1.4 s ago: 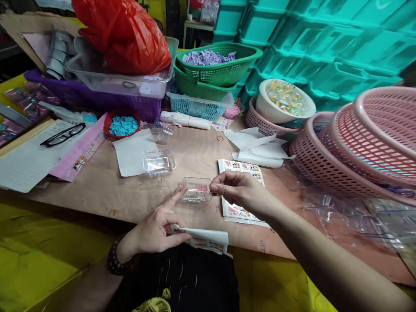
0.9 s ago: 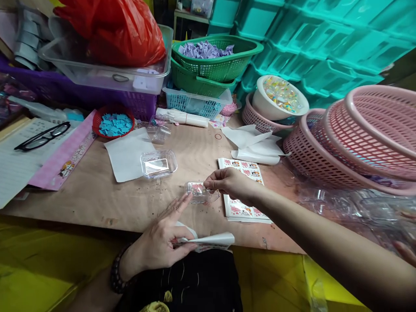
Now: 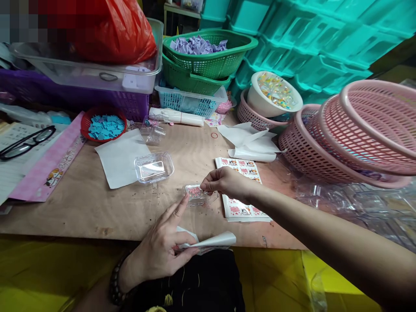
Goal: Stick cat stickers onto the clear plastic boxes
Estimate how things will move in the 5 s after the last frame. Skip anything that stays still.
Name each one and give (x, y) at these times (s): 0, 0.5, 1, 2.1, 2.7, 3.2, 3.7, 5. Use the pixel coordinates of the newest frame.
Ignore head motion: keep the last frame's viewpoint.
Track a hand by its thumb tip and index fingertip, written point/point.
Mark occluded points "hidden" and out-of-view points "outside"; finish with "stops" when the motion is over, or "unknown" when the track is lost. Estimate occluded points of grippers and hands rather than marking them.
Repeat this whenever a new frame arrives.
partly used cat sticker sheet: (207, 240) (209, 239) (208, 241) (189, 247) (212, 258) (229, 251) (232, 255) (215, 232)
clear plastic box: (196, 196) (197, 196) (201, 195) (155, 165) stops
clear plastic box: (152, 133) (152, 133) (152, 133) (152, 131) (200, 179) stops
cat sticker: hidden hidden hidden hidden hidden (214, 229) (217, 225) (213, 191)
left hand: (193, 244)/(195, 247) (197, 236)/(193, 240) (196, 236)/(192, 243) (179, 249)/(175, 245) (201, 257)/(192, 249) (220, 245)/(211, 223) (216, 225)/(212, 220) (195, 224)/(197, 226)
right hand: (192, 189)/(203, 190) (196, 192)/(205, 192) (212, 193)/(213, 178) (158, 121)/(146, 117) (220, 178)/(209, 167) (226, 244)/(230, 246) (229, 227)/(228, 228) (214, 186)/(221, 188)

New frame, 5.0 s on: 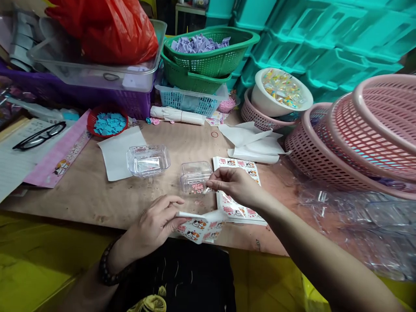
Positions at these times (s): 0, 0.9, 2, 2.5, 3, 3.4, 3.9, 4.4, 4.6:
partly used cat sticker sheet: (200, 226) (200, 229) (200, 245) (197, 256) (198, 238) (197, 223) (195, 216) stops
cat sticker: hidden hidden (188, 217) (198, 225) (228, 179) (194, 166) stops
left hand: (181, 217)/(184, 220) (185, 215)/(182, 223) (192, 222)/(188, 205) (199, 230)/(193, 228) (189, 222)/(189, 223) (185, 208)/(190, 210) (187, 200)/(187, 204) stops
right hand: (202, 182)/(211, 186) (197, 179)/(207, 183) (205, 224)/(211, 226) (213, 227)/(216, 229) (231, 183)/(233, 185) (193, 163)/(201, 163) (189, 162)/(199, 162) stops

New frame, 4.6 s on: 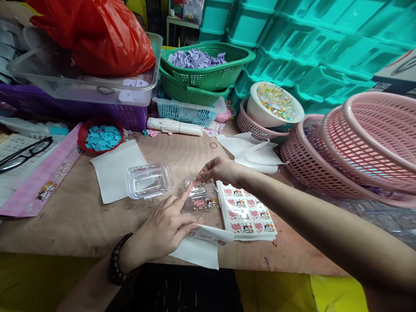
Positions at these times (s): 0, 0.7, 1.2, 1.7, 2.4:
partly used cat sticker sheet: (200, 244) (194, 248) (191, 286) (170, 256) (173, 219)
clear plastic box: (200, 195) (201, 194) (217, 165) (153, 156) (151, 160)
left hand: (195, 223)/(193, 227) (191, 222)/(186, 232) (165, 271)/(166, 281) (135, 250)/(144, 254) (143, 219)/(151, 221)
right hand: (188, 179)/(200, 179) (215, 199)/(207, 167) (221, 170)/(213, 163) (164, 162)/(159, 158) (156, 164)/(154, 148)

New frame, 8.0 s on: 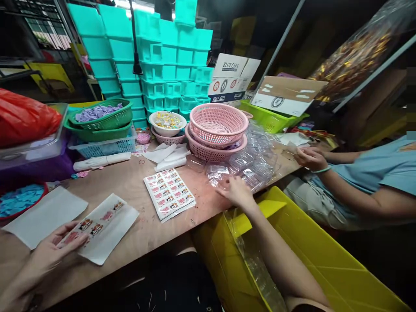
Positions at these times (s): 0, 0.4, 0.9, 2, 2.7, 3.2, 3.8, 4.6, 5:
partly used cat sticker sheet: (101, 227) (118, 259) (113, 282) (121, 287) (105, 306) outside outside outside outside
clear plastic box: (218, 177) (193, 193) (130, 204) (102, 211) (102, 211) (102, 211) (110, 223) (107, 229) (109, 229)
cat sticker: hidden hidden hidden (116, 257) (103, 268) (139, 185) (134, 213) (123, 226) (122, 227)
left hand: (86, 235)/(83, 226) (102, 232)/(108, 229) (90, 259)/(89, 265) (104, 255)/(116, 256) (91, 267)/(103, 269) (57, 241)/(83, 243) (110, 224)/(119, 214) (106, 235)/(115, 211) (108, 235)/(116, 213)
right hand: (219, 189)/(221, 184) (196, 198)/(194, 202) (135, 212)/(134, 218) (118, 252)/(116, 256) (115, 262)/(84, 293) (135, 196)/(126, 181) (127, 215)/(135, 213) (112, 229)/(129, 223) (109, 230)/(129, 223)

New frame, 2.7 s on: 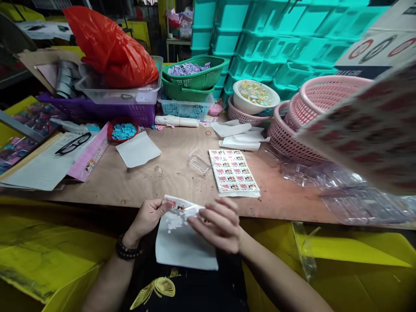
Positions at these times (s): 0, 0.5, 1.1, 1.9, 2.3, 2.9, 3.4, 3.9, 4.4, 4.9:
partly used cat sticker sheet: (184, 236) (133, 222) (163, 227) (162, 231) (162, 231) (162, 234) (159, 222) (190, 211) (202, 214) (203, 219)
clear plastic box: (200, 162) (200, 162) (200, 176) (193, 180) (192, 181) (189, 180) (173, 158) stops
clear plastic box: hidden hidden hidden hidden hidden hidden hidden hidden (305, 172) (200, 169)
cat sticker: (177, 207) (211, 154) (214, 178) (196, 184) (196, 185) (193, 184) (183, 172) (173, 161) stops
cat sticker: hidden hidden hidden hidden hidden hidden hidden (178, 186) (190, 190) (186, 194)
left hand: (172, 202)/(174, 208) (152, 171)/(166, 181) (191, 177)/(191, 172) (189, 185)/(188, 168) (191, 186)/(188, 170) (187, 185)/(184, 171) (147, 167)/(146, 163) (191, 189)/(186, 181) (202, 194)/(196, 193) (198, 194)/(196, 195)
right hand: (197, 209)/(183, 219) (208, 162)/(207, 145) (221, 176)/(223, 178) (200, 182)/(207, 184) (197, 182)/(207, 184) (204, 176)/(218, 173) (172, 160)/(178, 143) (198, 198)/(198, 198) (326, 173)/(314, 169) (211, 172)/(201, 161)

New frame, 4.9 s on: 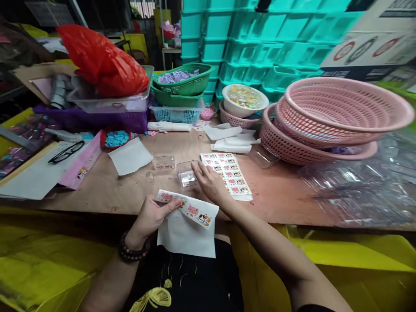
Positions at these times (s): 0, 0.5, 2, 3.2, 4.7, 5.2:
partly used cat sticker sheet: (187, 224) (191, 223) (130, 237) (156, 217) (160, 217) (161, 217)
cat sticker: (171, 199) (182, 200) (195, 168) (189, 175) stops
left hand: (182, 198)/(182, 199) (184, 200)/(185, 196) (165, 179)/(173, 180) (177, 183)/(180, 176) (183, 185)/(184, 171) (185, 185)/(188, 175)
right hand: (200, 176)/(190, 165) (186, 205)/(189, 207) (203, 170)/(200, 161) (190, 171)/(192, 174) stops

